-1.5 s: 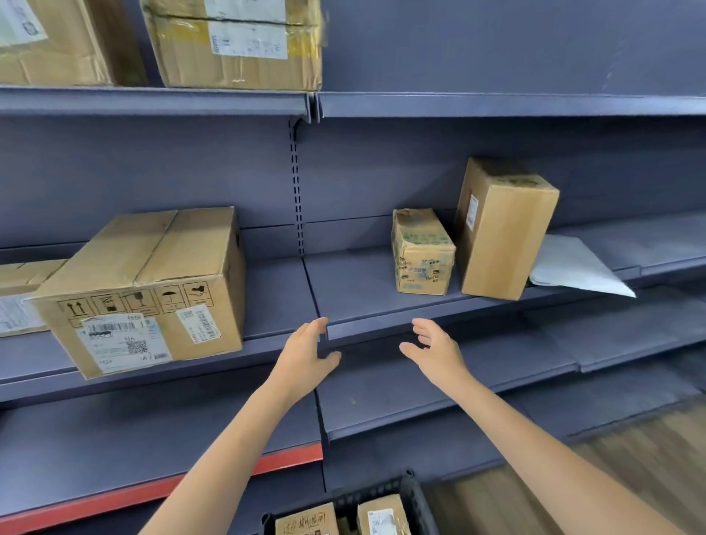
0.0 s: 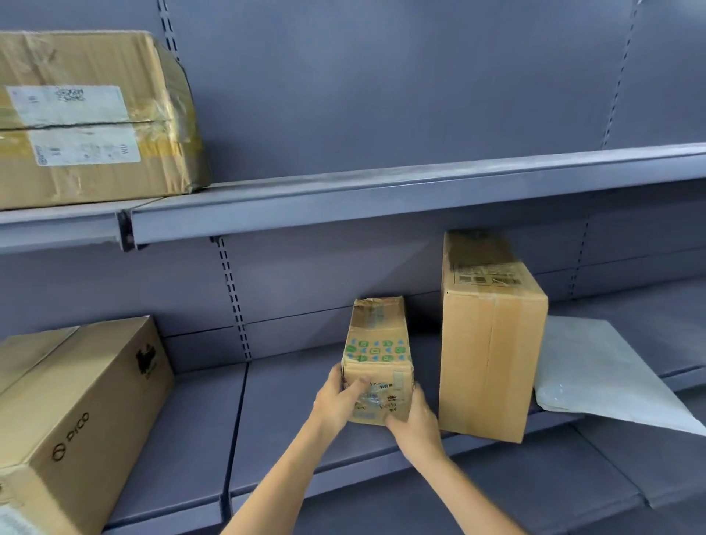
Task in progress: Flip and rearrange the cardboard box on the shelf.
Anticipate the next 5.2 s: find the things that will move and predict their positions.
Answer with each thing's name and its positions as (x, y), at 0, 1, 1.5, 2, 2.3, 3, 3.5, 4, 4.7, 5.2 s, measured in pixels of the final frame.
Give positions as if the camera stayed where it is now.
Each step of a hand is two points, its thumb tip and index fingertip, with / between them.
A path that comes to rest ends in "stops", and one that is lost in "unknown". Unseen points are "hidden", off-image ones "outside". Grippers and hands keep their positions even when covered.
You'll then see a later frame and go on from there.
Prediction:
small cardboard box with green and blue print: (377, 359) (245, 475) (250, 463) (259, 482) (260, 487) (268, 485) (261, 477) (235, 476) (210, 431) (218, 403)
left hand: (366, 376)/(359, 364) (200, 523)/(222, 479) outside/(223, 488) (209, 503)/(238, 499) (209, 503)/(238, 495) outside/(217, 463) outside/(215, 499) (199, 529)/(192, 488) (181, 450)/(164, 415) (189, 416)/(169, 390)
right hand: (381, 415)/(409, 379) (241, 506)/(306, 440) (205, 490)/(307, 417) (304, 480)/(301, 492) (311, 501)/(294, 509) (261, 506)/(297, 472) (283, 499)/(284, 474) (245, 505)/(250, 469) (217, 434)/(221, 414) (227, 404)/(231, 389)

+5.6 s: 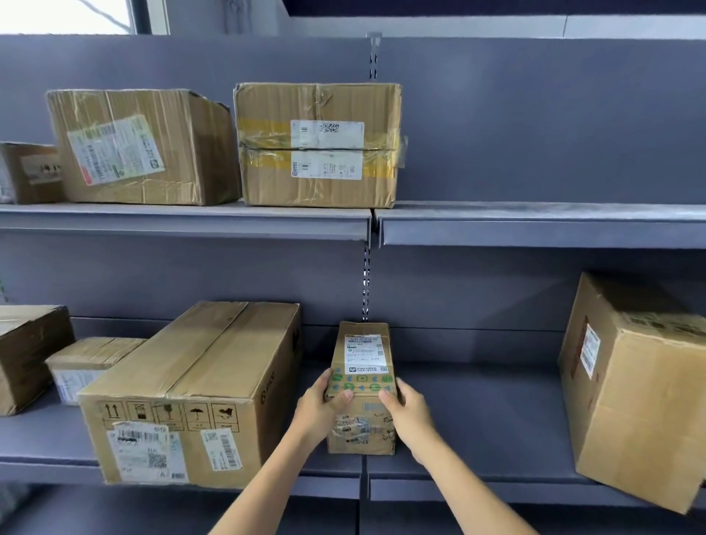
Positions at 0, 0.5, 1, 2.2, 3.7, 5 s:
flat cardboard box with red logo: (640, 388) (640, 388) (640, 388) (640, 388) (656, 384) (604, 425)
left hand: (352, 391)/(329, 366) (339, 466)/(330, 439) (412, 500)/(408, 465) (613, 503)/(575, 449) (596, 446)/(556, 420) (539, 422)/(502, 394)
right hand: (378, 390)/(379, 377) (394, 475)/(403, 455) (461, 518)/(465, 503) outside (697, 355)/(698, 315) (703, 484)/(697, 462)

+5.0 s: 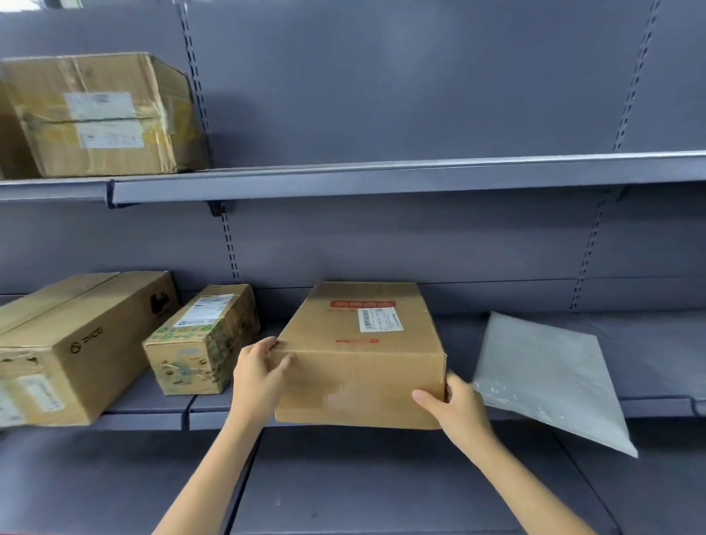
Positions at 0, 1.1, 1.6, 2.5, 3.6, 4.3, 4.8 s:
flat cardboard box with red logo: (360, 353) (343, 357) (318, 362) (340, 380) (342, 361) (333, 331) (332, 330)
left hand: (289, 352)/(272, 332) (260, 407)/(270, 429) (336, 446)/(322, 430) (255, 411)/(271, 421) (280, 382)/(263, 336) (284, 358)/(278, 325) (283, 357)/(278, 330)
right hand: (413, 392)/(420, 376) (409, 429)/(400, 425) (355, 477)/(355, 447) (429, 368)/(439, 353) (411, 379)/(432, 341) (386, 350)/(404, 312) (388, 348)/(404, 310)

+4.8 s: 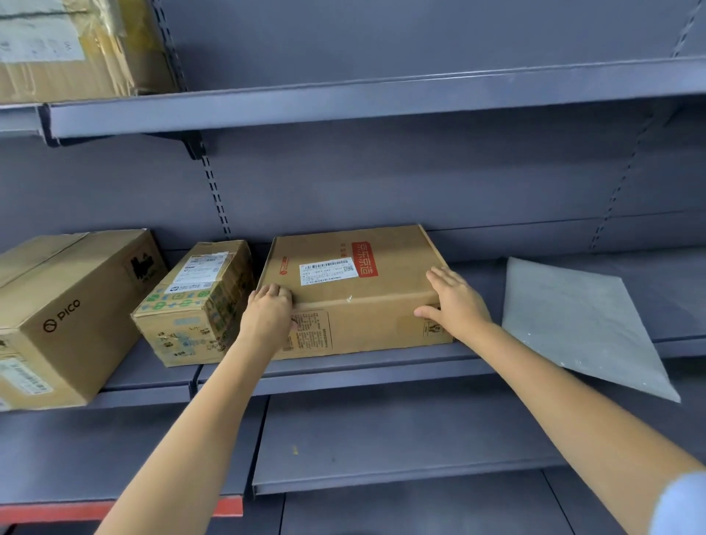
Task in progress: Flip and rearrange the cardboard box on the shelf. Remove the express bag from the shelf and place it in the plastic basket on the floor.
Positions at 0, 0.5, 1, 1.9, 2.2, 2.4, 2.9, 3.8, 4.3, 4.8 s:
white plastic express bag: (579, 322) (583, 324) (572, 319) (613, 335) (637, 340) (597, 341) (494, 369) (317, 441) (320, 504) outside
left hand: (295, 321)/(286, 291) (367, 328)/(370, 290) (442, 334)/(443, 304) (517, 364)/(514, 327) (522, 346)/(480, 300) (504, 334)/(446, 289) (421, 373)/(381, 362) (198, 446)/(188, 433) (158, 507)/(149, 482) outside/(102, 527)
right hand: (413, 306)/(429, 262) (514, 350)/(525, 310) (582, 367)/(587, 323) outside outside outside (629, 370)/(600, 362) (411, 493)/(409, 421) outside/(412, 476) outside/(431, 530)

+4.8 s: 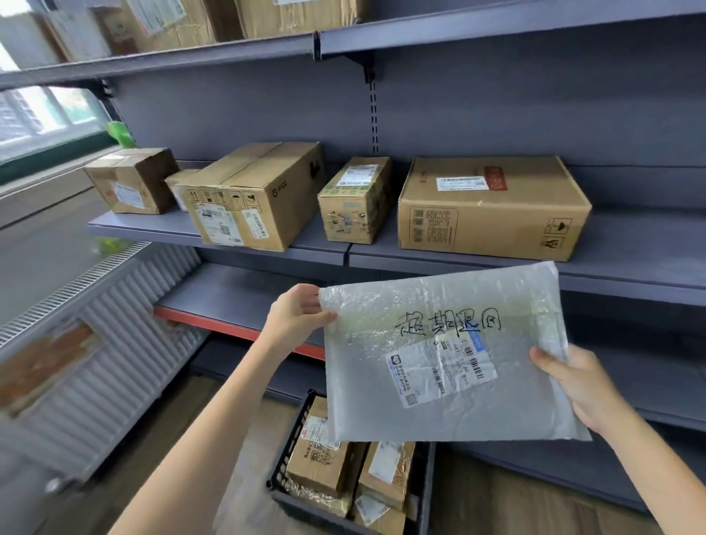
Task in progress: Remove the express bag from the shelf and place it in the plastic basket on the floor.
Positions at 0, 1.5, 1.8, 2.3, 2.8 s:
white plastic express bag: (450, 356) (325, 364) (325, 408) (329, 431) (328, 431)
left hand: (337, 312)/(324, 287) (280, 380)/(279, 369) (290, 423)/(283, 402) (298, 444)/(293, 433) (298, 449)/(293, 440)
right hand: (542, 361)/(522, 345) (344, 378)/(352, 377) (338, 415)/(353, 417) (348, 448)/(353, 440) (342, 456)/(357, 443)

